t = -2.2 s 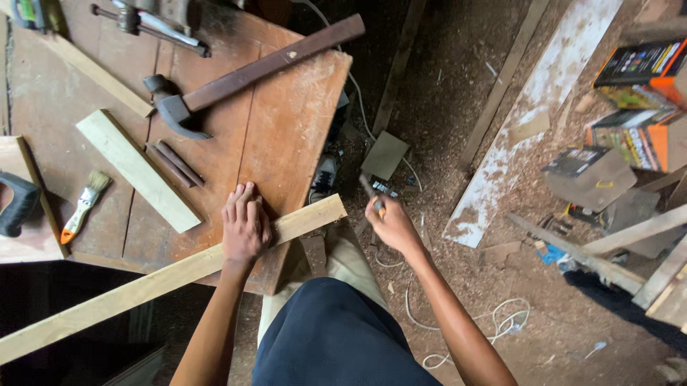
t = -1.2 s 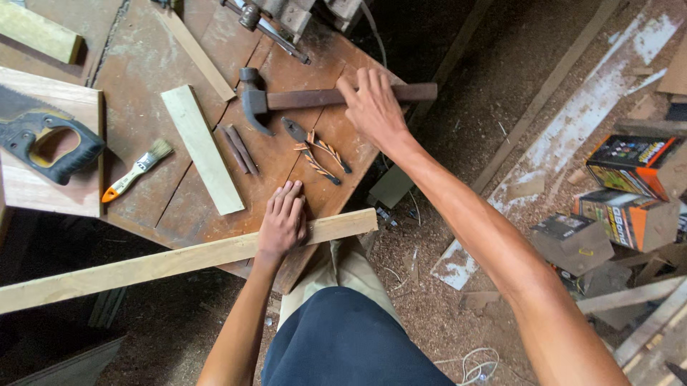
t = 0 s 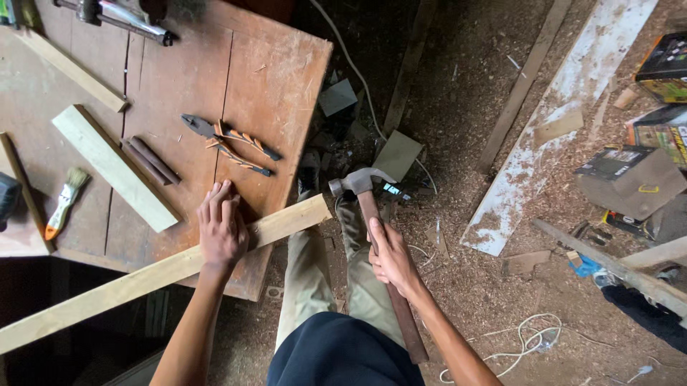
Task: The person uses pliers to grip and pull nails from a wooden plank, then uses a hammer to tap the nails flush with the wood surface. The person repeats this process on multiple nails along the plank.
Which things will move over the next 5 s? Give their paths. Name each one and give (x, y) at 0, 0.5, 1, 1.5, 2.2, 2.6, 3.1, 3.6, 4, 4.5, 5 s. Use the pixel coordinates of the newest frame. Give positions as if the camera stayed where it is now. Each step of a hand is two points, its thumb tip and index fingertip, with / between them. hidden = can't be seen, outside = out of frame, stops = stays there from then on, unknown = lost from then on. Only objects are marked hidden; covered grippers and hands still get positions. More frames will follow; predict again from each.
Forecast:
pliers with orange and black handles: (225, 142) (225, 142) (225, 142) (225, 142) (225, 142) (225, 142) (225, 142) (225, 142) (225, 142) (207, 141) (219, 132)
claw hammer with wooden handle: (382, 252) (381, 255) (383, 255) (377, 254) (399, 249) (372, 250) (371, 253) (380, 218) (263, 126) (206, 109) (206, 109)
long pale wooden plank: (166, 271) (164, 273) (164, 274) (166, 272) (166, 275) (163, 270) (163, 270) (156, 279) (140, 292) (136, 299) (121, 303)
left hand: (235, 205)/(237, 195) (236, 210)/(238, 197) (236, 209)/(239, 197) (237, 207)/(238, 196) (240, 209)/(240, 195) (240, 217)/(239, 198) (239, 212)/(240, 194) (245, 222)/(240, 190) (250, 216)/(243, 195) (250, 224)/(234, 209) (247, 255)/(228, 236)
right hand: (376, 220)/(370, 240) (375, 227)/(369, 248) (376, 223)/(370, 243) (370, 225)/(364, 245) (391, 215)/(385, 237) (359, 223)/(360, 242) (360, 222)/(358, 239) (372, 211)/(376, 206) (272, 122)/(247, 87) (238, 159)/(202, 133) (239, 173)/(233, 130)

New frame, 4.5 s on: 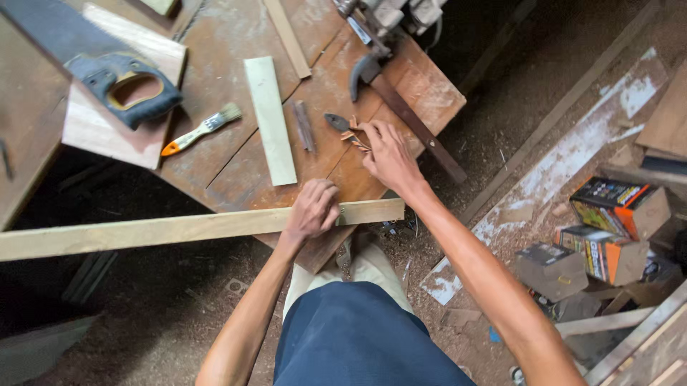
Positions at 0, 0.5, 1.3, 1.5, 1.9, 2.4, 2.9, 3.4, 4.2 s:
pliers with orange and black handles: (350, 130) (353, 127) (350, 157) (348, 150) (358, 151) stops
long pale wooden plank: (202, 227) (179, 226) (140, 233) (139, 233) (142, 235) (163, 231) (136, 230) (140, 230) (143, 230)
left hand: (335, 207)/(336, 189) (322, 231)/(317, 208) (267, 227)/(265, 216) (269, 226)/(268, 217) (275, 236)/(273, 217) (267, 224)/(264, 214) (278, 220)/(271, 213) (286, 217)/(280, 213) (286, 214)/(279, 211)
right hand: (371, 154)/(363, 123) (352, 164)/(372, 132) (352, 173)/(366, 164) (352, 169)/(366, 145) (320, 193)/(321, 178) outside (259, 143)/(276, 142) (309, 218)/(316, 216) (309, 214)/(317, 212)

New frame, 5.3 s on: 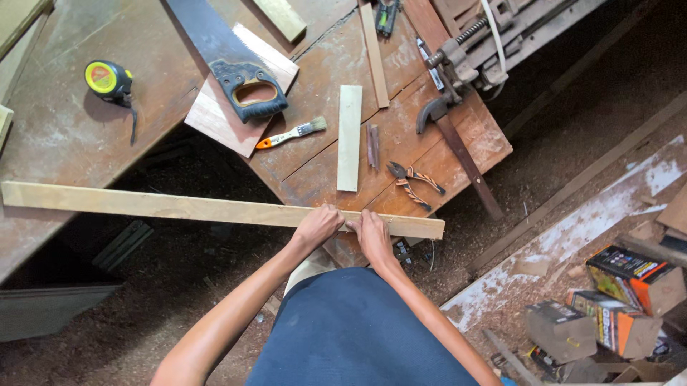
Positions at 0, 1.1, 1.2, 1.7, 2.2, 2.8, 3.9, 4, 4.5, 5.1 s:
pliers with orange and black handles: (412, 183) (412, 183) (402, 175) (373, 200) (336, 240) (340, 237) (339, 235) (338, 236) (338, 228) (351, 232)
long pale wooden plank: (223, 211) (227, 211) (222, 209) (212, 211) (207, 214) (211, 215) (212, 219) (213, 221) (212, 220) (218, 221)
left hand: (334, 221)/(330, 218) (313, 222)/(311, 207) (312, 222)/(311, 206) (311, 202)/(304, 200) (308, 195)/(303, 199) (309, 199)/(305, 200) (308, 204)/(308, 202) stops
right hand: (350, 222)/(362, 223) (388, 198)/(399, 189) (401, 192)/(413, 173) (374, 211)/(383, 205) (342, 249)/(335, 244) (339, 239)/(339, 243) (333, 231)/(336, 246) (334, 231)/(335, 243) (324, 215)/(333, 228) (341, 234)/(345, 244)

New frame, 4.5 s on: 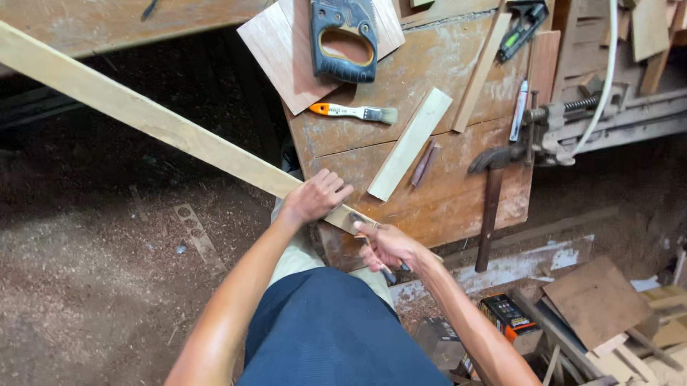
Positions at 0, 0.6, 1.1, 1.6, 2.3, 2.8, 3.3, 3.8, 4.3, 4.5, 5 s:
pliers with orange and black handles: (367, 240) (369, 239) (365, 242) (443, 199) (437, 207) stops
claw hammer with wooden handle: (491, 204) (491, 204) (491, 204) (491, 204) (495, 225) (421, 259) (426, 225) stops
long pale wooden plank: (220, 153) (230, 161) (227, 158) (248, 167) (233, 160) (230, 155) (230, 160) (241, 165) stops
left hand: (337, 194)/(345, 187) (339, 197)/(344, 187) (338, 193)/(345, 185) (346, 195)/(345, 188) (344, 197)/(341, 192) (343, 196)/(344, 193) (343, 201)/(344, 198) stops
right hand: (359, 220)/(358, 234) (358, 239)/(353, 246) (360, 240)/(349, 241) (431, 205)/(442, 194) (480, 212)/(490, 206) (372, 259)/(375, 248) (363, 245)/(377, 236) (365, 243)/(379, 231) (368, 245)/(382, 237) (368, 243)/(381, 232) (371, 242)/(383, 229)

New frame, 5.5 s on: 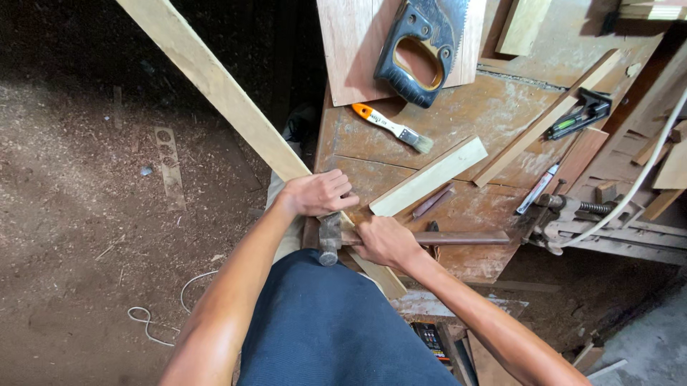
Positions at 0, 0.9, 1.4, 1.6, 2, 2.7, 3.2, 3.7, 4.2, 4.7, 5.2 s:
pliers with orange and black handles: (433, 234) (433, 234) (433, 234) (433, 234) (433, 234) (433, 234) (433, 234) (417, 249) (338, 244) (340, 238) (351, 233)
claw hammer with wooden handle: (408, 238) (404, 248) (404, 255) (403, 257) (406, 258) (440, 271) (467, 214) stops
long pale wooden plank: (252, 127) (257, 129) (257, 126) (256, 124) (259, 127) (253, 127) (241, 119) (228, 97) (229, 96) (220, 89) (220, 88)
left hand: (338, 201)/(344, 199) (341, 199)/(347, 196) (340, 200)/(346, 198) (339, 200)/(347, 198) (339, 199)/(344, 197) (336, 195)/(343, 194) (335, 192)/(338, 184) (338, 186)/(340, 178) (336, 185)/(337, 177) (334, 182)/(337, 174) (330, 182)/(339, 177)
right hand: (358, 247)/(373, 240) (354, 249)/(369, 244) (351, 248)/(366, 245) (351, 250)/(364, 247) (355, 253)/(369, 248) (416, 252)/(422, 250) (455, 216)/(477, 211) (407, 249)/(410, 244) (334, 246)/(320, 247) (339, 234)/(331, 240) (349, 224)/(345, 231)

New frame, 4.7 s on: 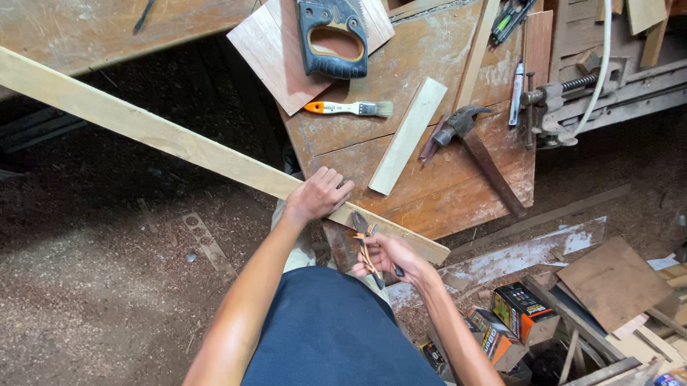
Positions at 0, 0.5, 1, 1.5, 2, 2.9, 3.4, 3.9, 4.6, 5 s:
pliers with orange and black handles: (368, 239) (373, 229) (370, 230) (348, 240) (347, 236) (356, 227) (345, 227) (347, 230) (343, 228) (340, 229)
long pale wooden plank: (223, 162) (223, 161) (227, 160) (224, 163) (245, 182) (256, 177) (254, 175) (255, 173) (250, 169) (257, 178)
left hand: (346, 194)/(345, 186) (341, 195)/(347, 188) (343, 196)/(347, 191) (335, 193)/(335, 185) stops
right hand: (369, 237)/(364, 245) (371, 223)/(370, 231) (365, 223)/(368, 233) (334, 251)/(340, 249) (328, 245)/(346, 232) (344, 244)/(354, 229) (337, 239)/(350, 233) (338, 231)/(342, 233) (331, 228)/(338, 238) (326, 230)/(340, 230)

